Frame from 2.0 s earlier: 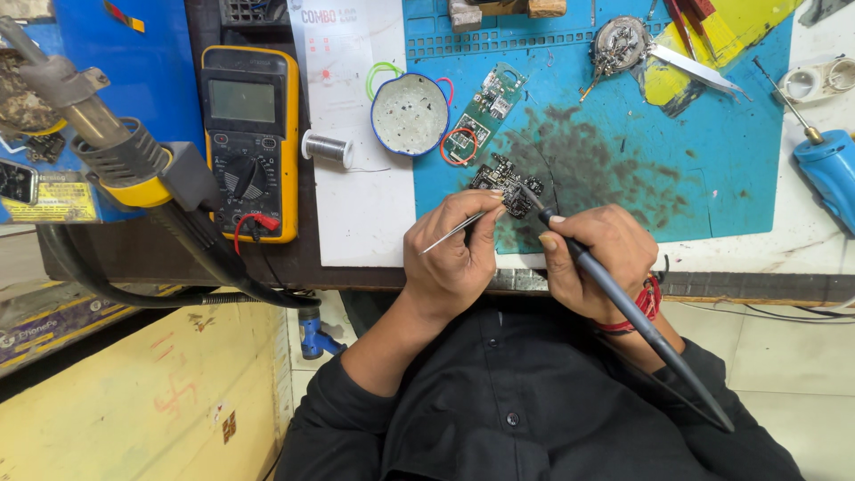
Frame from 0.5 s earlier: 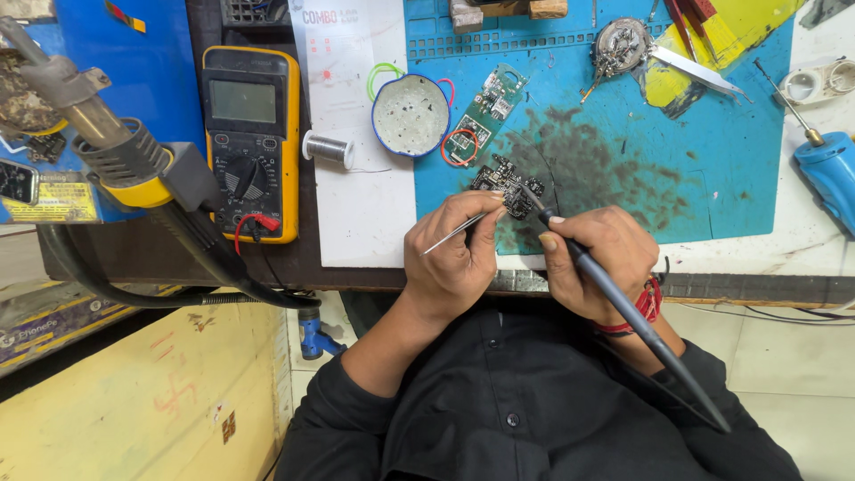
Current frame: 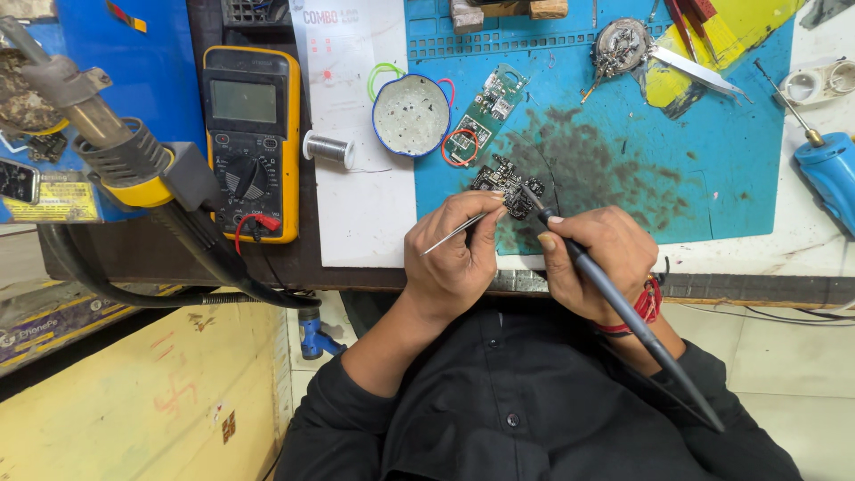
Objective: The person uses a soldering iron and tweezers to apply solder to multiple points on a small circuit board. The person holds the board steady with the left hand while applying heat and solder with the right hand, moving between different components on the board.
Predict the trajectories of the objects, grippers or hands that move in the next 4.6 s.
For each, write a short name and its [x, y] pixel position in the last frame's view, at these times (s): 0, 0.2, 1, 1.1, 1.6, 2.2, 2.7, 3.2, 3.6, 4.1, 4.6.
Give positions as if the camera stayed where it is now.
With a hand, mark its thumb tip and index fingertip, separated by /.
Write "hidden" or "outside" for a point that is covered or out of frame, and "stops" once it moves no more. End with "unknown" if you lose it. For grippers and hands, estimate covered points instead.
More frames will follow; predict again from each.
grey soldering iron: [607, 285] [607, 285] [562, 254] [562, 255] [613, 279] [615, 276] [619, 274] stops
right hand: [543, 229]/[559, 223] [543, 228]/[559, 221] [544, 211]/[543, 186] [540, 213]/[540, 192] [559, 236]/[572, 210] [559, 230]/[571, 232] [561, 229]/[571, 231] [562, 228]/[570, 230] stops

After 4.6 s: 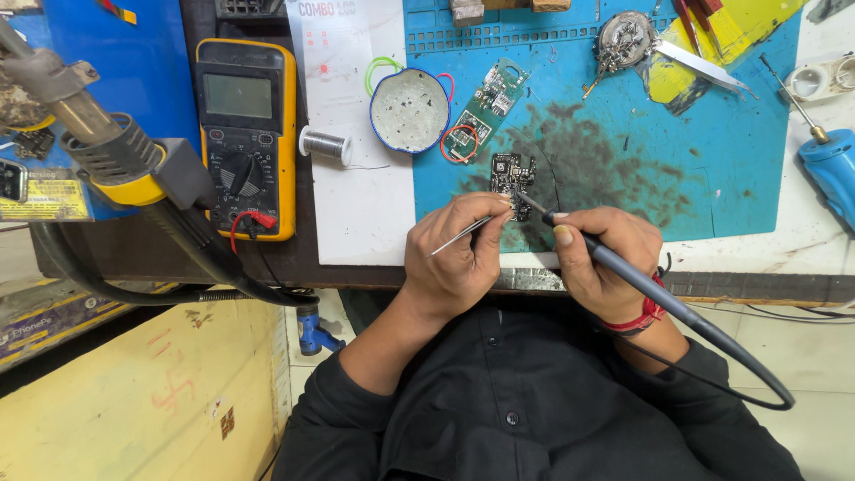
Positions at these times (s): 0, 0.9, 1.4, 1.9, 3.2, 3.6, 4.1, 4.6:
grey soldering iron: [620, 267] [618, 266] [615, 265] [606, 266] [635, 254] stops
right hand: [558, 223]/[567, 222] [555, 223]/[566, 218] [555, 221]/[565, 216] [552, 213]/[558, 195] [581, 211]/[587, 207] [574, 208]/[583, 206] stops

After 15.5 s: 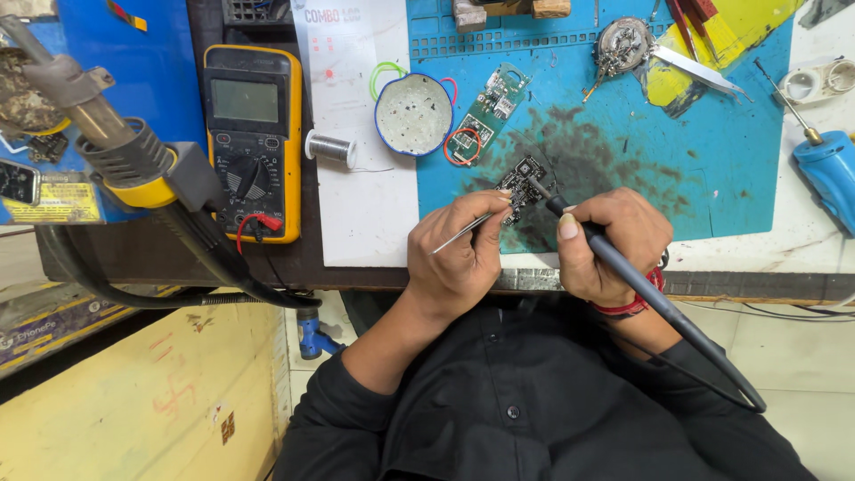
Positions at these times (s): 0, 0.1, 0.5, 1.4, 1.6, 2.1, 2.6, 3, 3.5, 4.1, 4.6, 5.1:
grey soldering iron: [619, 265] [619, 265] [620, 264] [616, 267] [617, 265] [620, 265] [620, 267] [616, 266] [628, 264] [636, 268] stops
thin metal tweezers: [465, 230] [465, 230] [465, 230] [464, 230] [464, 230] [466, 231] [465, 231] [464, 231] [464, 231] [463, 231] [463, 231] [448, 195]
left hand: [506, 208]/[499, 202] [507, 208]/[499, 202] [507, 208]/[499, 202] [507, 208]/[497, 201] [507, 208]/[497, 201] [506, 209]/[498, 203] [507, 210]/[497, 204] [506, 210]/[497, 204] [506, 208]/[498, 203] [505, 209]/[497, 203] [505, 209]/[497, 203] [503, 193]/[501, 181]
right hand: [566, 213]/[579, 216] [565, 214]/[578, 217] [567, 214]/[579, 217] [567, 212]/[577, 217] [568, 213]/[579, 215] [566, 214]/[578, 217] [567, 215]/[577, 220] [569, 213]/[578, 218] [576, 211]/[587, 218] [582, 216]/[592, 223] [580, 216]/[590, 223] [595, 220]/[603, 211]

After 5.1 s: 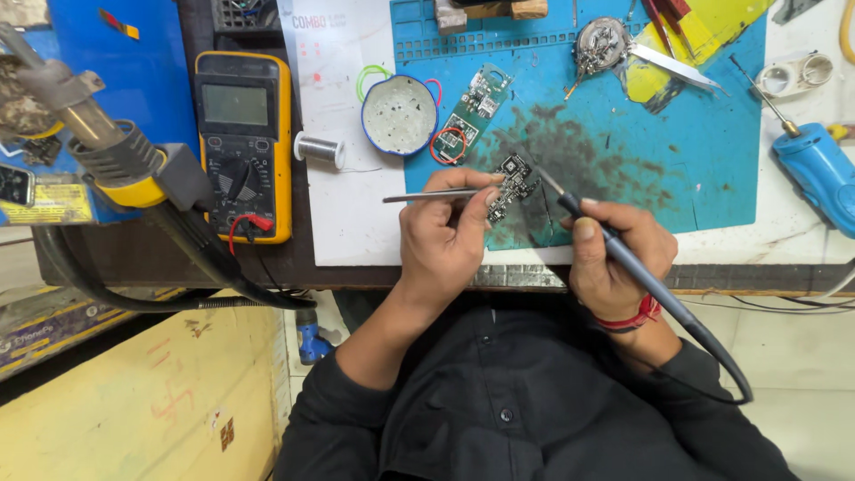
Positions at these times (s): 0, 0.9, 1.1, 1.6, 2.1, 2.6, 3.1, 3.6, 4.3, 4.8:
thin metal tweezers: [438, 195] [461, 202] [462, 203] [462, 202] [463, 204] [463, 204] [467, 209] stops
left hand: [493, 192]/[491, 180] [503, 192]/[497, 183] [503, 192]/[497, 183] [503, 193]/[497, 185] [504, 193]/[497, 187] [504, 193]/[498, 185] [509, 200]/[502, 191] stops
right hand: [583, 217]/[591, 208] [573, 213]/[581, 219] [573, 212]/[580, 218] [572, 211]/[580, 218] [577, 214]/[587, 221] stops

